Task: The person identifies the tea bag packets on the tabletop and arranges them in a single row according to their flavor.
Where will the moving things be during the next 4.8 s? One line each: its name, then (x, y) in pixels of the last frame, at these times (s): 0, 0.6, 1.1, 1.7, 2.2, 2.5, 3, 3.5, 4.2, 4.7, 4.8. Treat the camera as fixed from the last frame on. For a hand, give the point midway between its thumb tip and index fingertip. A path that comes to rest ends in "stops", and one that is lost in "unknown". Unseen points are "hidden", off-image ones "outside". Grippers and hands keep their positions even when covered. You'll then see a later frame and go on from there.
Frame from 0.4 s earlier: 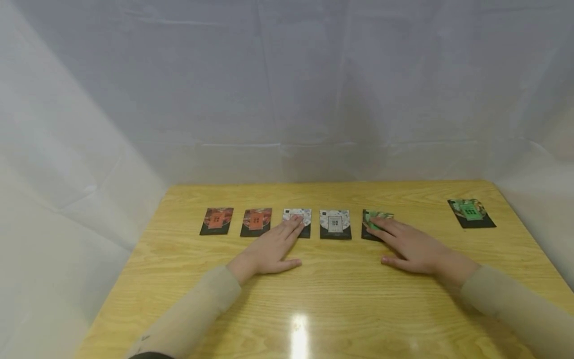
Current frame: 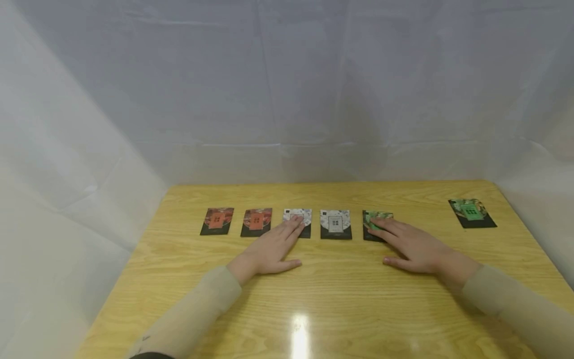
green and black tea bag packet: (473, 213) (473, 213) (473, 213) (473, 213) (473, 213) (473, 213) (472, 213) (472, 213) (466, 215) (455, 218) (452, 218)

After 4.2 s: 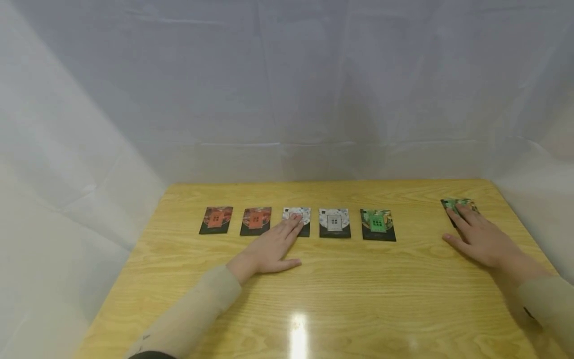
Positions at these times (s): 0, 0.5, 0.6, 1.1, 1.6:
green and black tea bag packet: (464, 213) (452, 217) (450, 217) (429, 223) hidden
right hand: (433, 219) (421, 222) (417, 223) (398, 231) unknown

